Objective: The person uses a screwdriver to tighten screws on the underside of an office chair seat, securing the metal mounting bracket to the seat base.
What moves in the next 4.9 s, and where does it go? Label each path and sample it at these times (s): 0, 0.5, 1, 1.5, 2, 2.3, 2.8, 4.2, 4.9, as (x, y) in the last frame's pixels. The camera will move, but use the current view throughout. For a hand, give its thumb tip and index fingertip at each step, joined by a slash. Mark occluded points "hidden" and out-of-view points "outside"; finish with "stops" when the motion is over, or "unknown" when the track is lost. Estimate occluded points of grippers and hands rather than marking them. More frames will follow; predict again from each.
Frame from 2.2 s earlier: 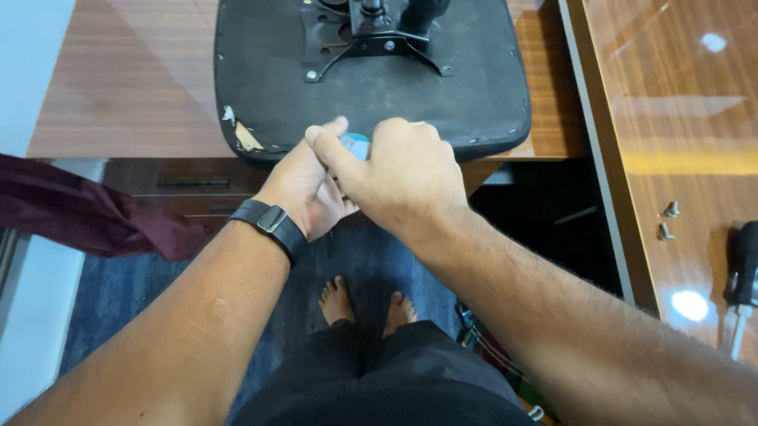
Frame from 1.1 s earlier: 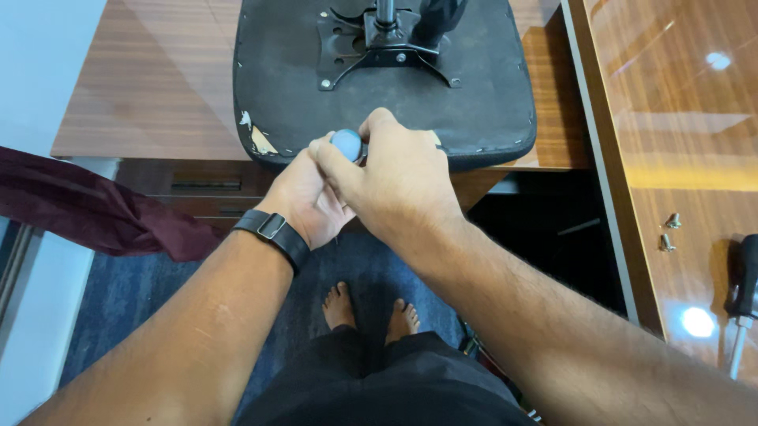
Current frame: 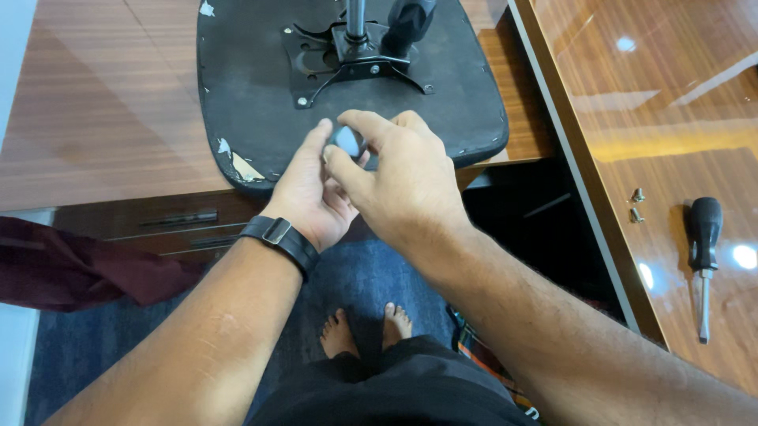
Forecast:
teal and grey screwdriver: (343, 143) (357, 151) (359, 152) (353, 148) (349, 148) (354, 151) (362, 140) (364, 127) (361, 135)
left hand: (323, 125)/(349, 135) (344, 140)/(353, 136) (337, 143)/(352, 148) (330, 134)/(353, 143) (331, 140)/(347, 146) (333, 136)/(349, 143) (344, 123)/(357, 135) (375, 150)/(368, 112) (375, 155)/(371, 124)
right hand: (333, 156)/(344, 122) (333, 148)/(373, 111) (343, 150)/(379, 121) (332, 155)/(362, 129) (335, 161)/(339, 123) (330, 156)/(338, 130) (348, 155)/(363, 104) (361, 130)/(384, 108) (354, 135)/(379, 119)

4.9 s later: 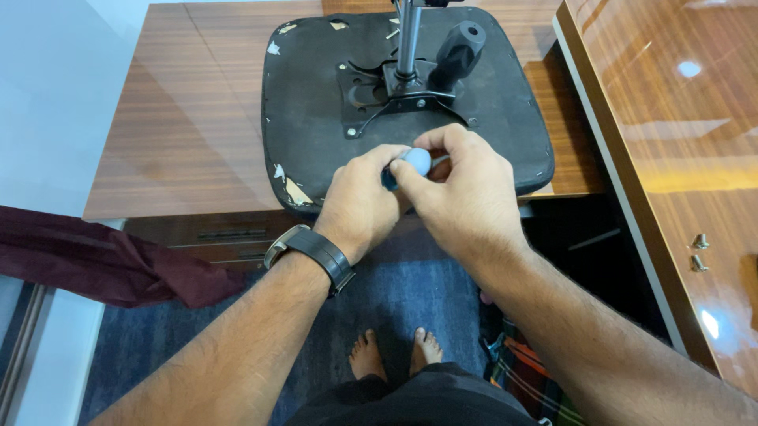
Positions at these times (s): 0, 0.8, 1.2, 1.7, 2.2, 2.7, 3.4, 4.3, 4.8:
teal and grey screwdriver: (404, 167) (407, 162) (403, 163) (396, 122) (393, 113) (394, 109) (397, 125) (406, 115) (404, 107)
left hand: (416, 185)/(413, 156) (411, 190)/(403, 164) (410, 184)/(407, 159) (410, 146)/(395, 127) (405, 138)/(388, 126) (400, 137)/(396, 116) (401, 164)/(382, 139) (363, 217)/(367, 159) (367, 211)/(375, 156)
right hand: (398, 168)/(422, 152) (390, 159)/(440, 153) (397, 166)/(421, 151) (391, 120)/(404, 109) (393, 106)/(404, 84) (391, 111)/(402, 94) (395, 105)/(404, 78) (408, 84)/(418, 74) (402, 83)/(420, 58)

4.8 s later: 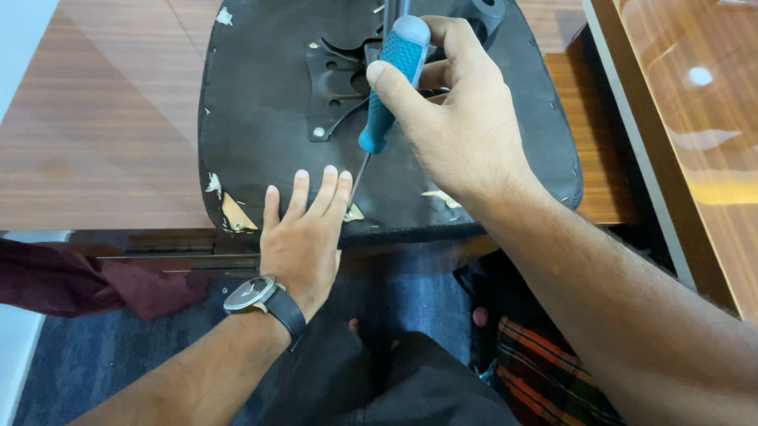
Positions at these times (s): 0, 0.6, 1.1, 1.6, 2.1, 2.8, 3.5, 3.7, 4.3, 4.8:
teal and grey screwdriver: (381, 115) (396, 119) (394, 122) (392, 145) (363, 175) (362, 182) (351, 178) (344, 194) (370, 228) (366, 232)
left hand: (332, 244)/(344, 171) (333, 259)/(343, 183) (363, 254)/(337, 186) (376, 231)/(346, 193) (350, 206)/(345, 191) (355, 206)/(343, 196) (345, 198)/(339, 199) (342, 207)/(343, 197) (351, 192)/(348, 166) (354, 203)/(342, 170)
right hand: (378, 78)/(411, 34) (402, 75)/(423, 44) (402, 82)/(413, 62) (419, 109)/(414, 119) (390, 184)/(384, 179) (372, 264)/(365, 241) (355, 237)/(365, 188) (358, 251)/(360, 202) (373, 289)/(368, 249) (376, 300)/(374, 255)

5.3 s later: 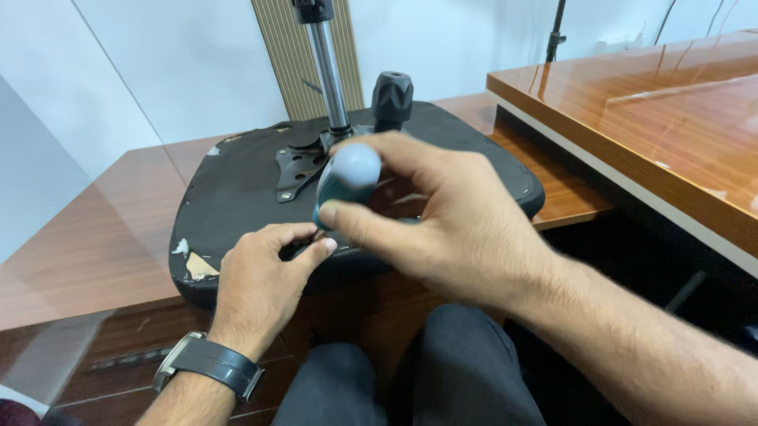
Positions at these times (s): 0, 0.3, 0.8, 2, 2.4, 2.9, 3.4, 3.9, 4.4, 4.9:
teal and grey screwdriver: (341, 189) (338, 160) (296, 160) (305, 130) (335, 139) (340, 189) (332, 196) (339, 201) (342, 213) (346, 185)
left hand: (331, 244)/(317, 227) (327, 242)/(322, 232) (320, 232)/(325, 225) (327, 225)/(324, 230) (332, 219)/(333, 221) (342, 260)/(332, 224) (341, 256)/(326, 230) (347, 267)/(330, 234) stops
right hand: (336, 217)/(336, 160) (337, 172)/(340, 115) (264, 194)/(291, 131) (300, 178)/(313, 128) (317, 150)/(323, 146) (348, 149)/(338, 163) (337, 155)/(329, 175) (350, 171)/(338, 178) (359, 172)/(347, 187) (354, 165)/(345, 162)

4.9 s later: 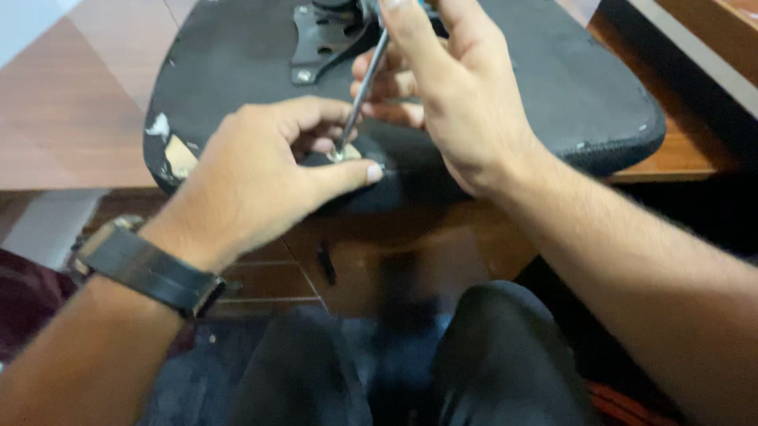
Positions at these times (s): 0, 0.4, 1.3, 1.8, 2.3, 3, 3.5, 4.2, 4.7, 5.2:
teal and grey screwdriver: (381, 47) outside outside (452, 110) (459, 91) (424, 104) (437, 120) (450, 113) (446, 120) (435, 112)
left hand: (369, 176)/(352, 129) (353, 130)/(351, 137) (375, 51)/(359, 26) (421, 37)/(432, 46) (423, 39)/(431, 44) (426, 36)/(429, 49) (421, 47)/(426, 77) (420, 53)/(430, 82) (421, 42)/(439, 85) (422, 44)/(438, 88)
right hand: (400, 10)/(383, 9) (352, 30)/(354, 32) outside (418, 105)/(448, 54) (444, 87)/(479, 101) (430, 42)/(415, 79) (426, 54)/(416, 95) (430, 48)/(423, 82) (425, 40)/(414, 79) (435, 30)/(404, 76)

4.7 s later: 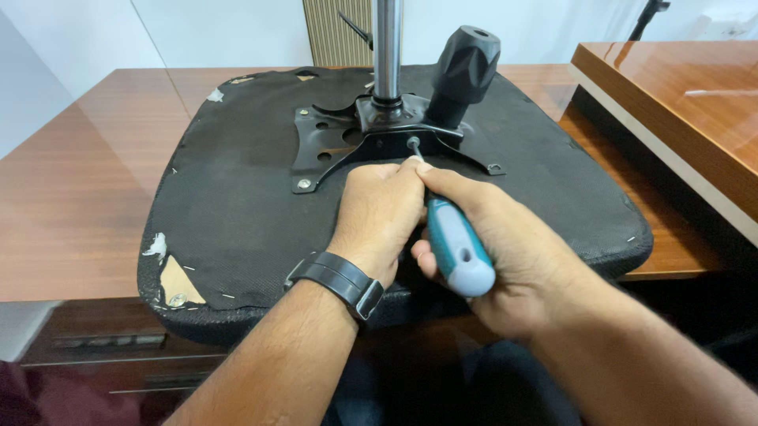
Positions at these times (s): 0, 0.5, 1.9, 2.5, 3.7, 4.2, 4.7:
teal and grey screwdriver: (448, 231) (437, 225) (456, 204) (450, 214) (458, 202) (457, 200) (454, 206)
left hand: (419, 155)/(437, 192) (421, 160)/(439, 200) (504, 224)/(457, 213) (527, 265)/(431, 153) (515, 264)/(431, 150) (511, 254)/(426, 153) (520, 266)/(423, 151)
right hand: (425, 162)/(415, 194) (435, 152)/(405, 193) (454, 157)/(440, 194) (435, 162)/(416, 208) (450, 157)/(432, 192) (448, 158)/(427, 187) (443, 166)/(424, 195)

